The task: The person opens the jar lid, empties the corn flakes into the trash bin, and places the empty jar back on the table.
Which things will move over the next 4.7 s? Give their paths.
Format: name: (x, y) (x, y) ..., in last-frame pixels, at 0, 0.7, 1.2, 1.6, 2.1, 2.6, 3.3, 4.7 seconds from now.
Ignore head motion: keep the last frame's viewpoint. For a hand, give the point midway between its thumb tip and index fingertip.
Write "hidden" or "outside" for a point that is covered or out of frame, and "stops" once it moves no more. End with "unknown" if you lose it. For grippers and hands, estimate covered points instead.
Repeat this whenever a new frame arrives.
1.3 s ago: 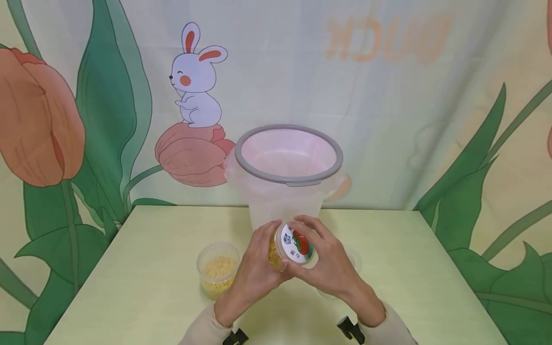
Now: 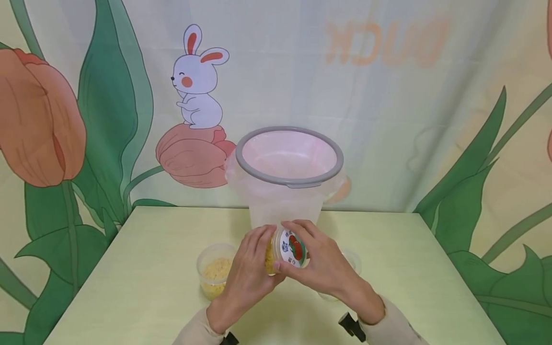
right hand: (272, 235) (274, 241) (274, 244) (274, 247) (276, 253) (274, 259) (277, 232) (268, 252)

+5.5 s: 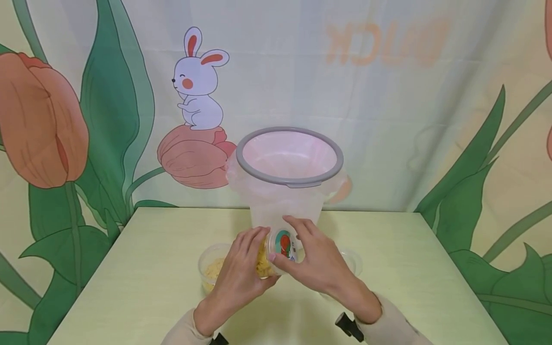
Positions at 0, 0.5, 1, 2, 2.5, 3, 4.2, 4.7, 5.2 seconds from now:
clear plastic corn flakes jar: (266, 255) (265, 254) (265, 255) (264, 256) (264, 256) (263, 254) (254, 246) (248, 241) (246, 241)
round jar lid with tomato label: (285, 249) (285, 250) (284, 252) (286, 250) (287, 249) (284, 250) (297, 258) (294, 270) (289, 282)
left hand: (268, 244) (268, 244) (267, 244) (268, 244) (268, 244) (267, 242) (252, 236) (246, 233) (245, 232)
right hand: (271, 229) (267, 235) (267, 244) (268, 235) (267, 233) (265, 241) (277, 248) (274, 259) (270, 271)

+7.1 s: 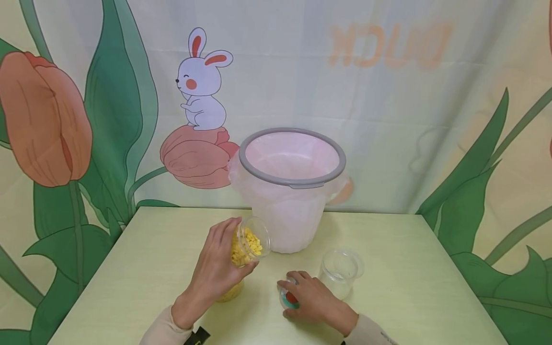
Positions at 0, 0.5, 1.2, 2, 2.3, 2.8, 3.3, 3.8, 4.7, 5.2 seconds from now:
clear plastic corn flakes jar: (248, 243) (247, 243) (246, 241) (245, 231) (246, 224) (247, 211) (243, 197) (239, 184) (243, 164) (243, 158)
left hand: (247, 234) (246, 233) (246, 232) (243, 223) (243, 218) (244, 206) (240, 193) (238, 183) (240, 165) (240, 157)
right hand: (274, 284) (269, 275) (270, 262) (284, 240) (291, 227) (300, 207) (306, 188) (310, 171) (316, 149) (319, 147)

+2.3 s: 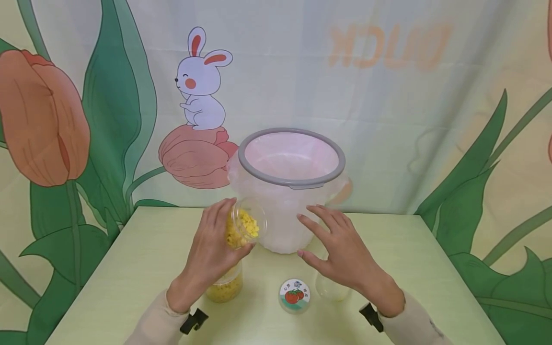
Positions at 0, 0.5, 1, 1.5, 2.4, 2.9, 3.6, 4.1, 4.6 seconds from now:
clear plastic corn flakes jar: (245, 224) (246, 211) (242, 197) (239, 184) (242, 164) (242, 158) (243, 150) (242, 147) (243, 139)
left hand: (242, 218) (243, 206) (240, 193) (237, 183) (239, 165) (240, 157) (241, 151) (241, 147) (242, 141)
right hand: (290, 228) (300, 208) (306, 188) (309, 171) (315, 149) (318, 147) (325, 150) stops

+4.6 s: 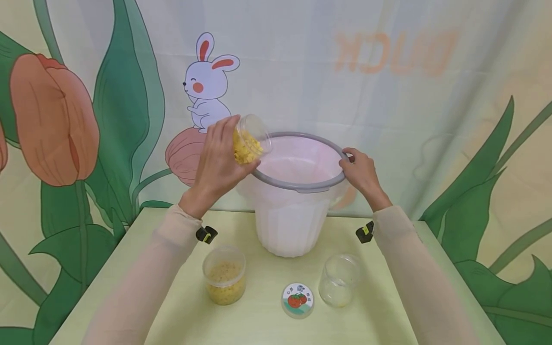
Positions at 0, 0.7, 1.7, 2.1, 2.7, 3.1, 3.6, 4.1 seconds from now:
clear plastic corn flakes jar: (249, 142) (256, 131) (268, 130) (267, 132) (267, 134) stops
left hand: (248, 144) (253, 136) (264, 134) (265, 136) stops

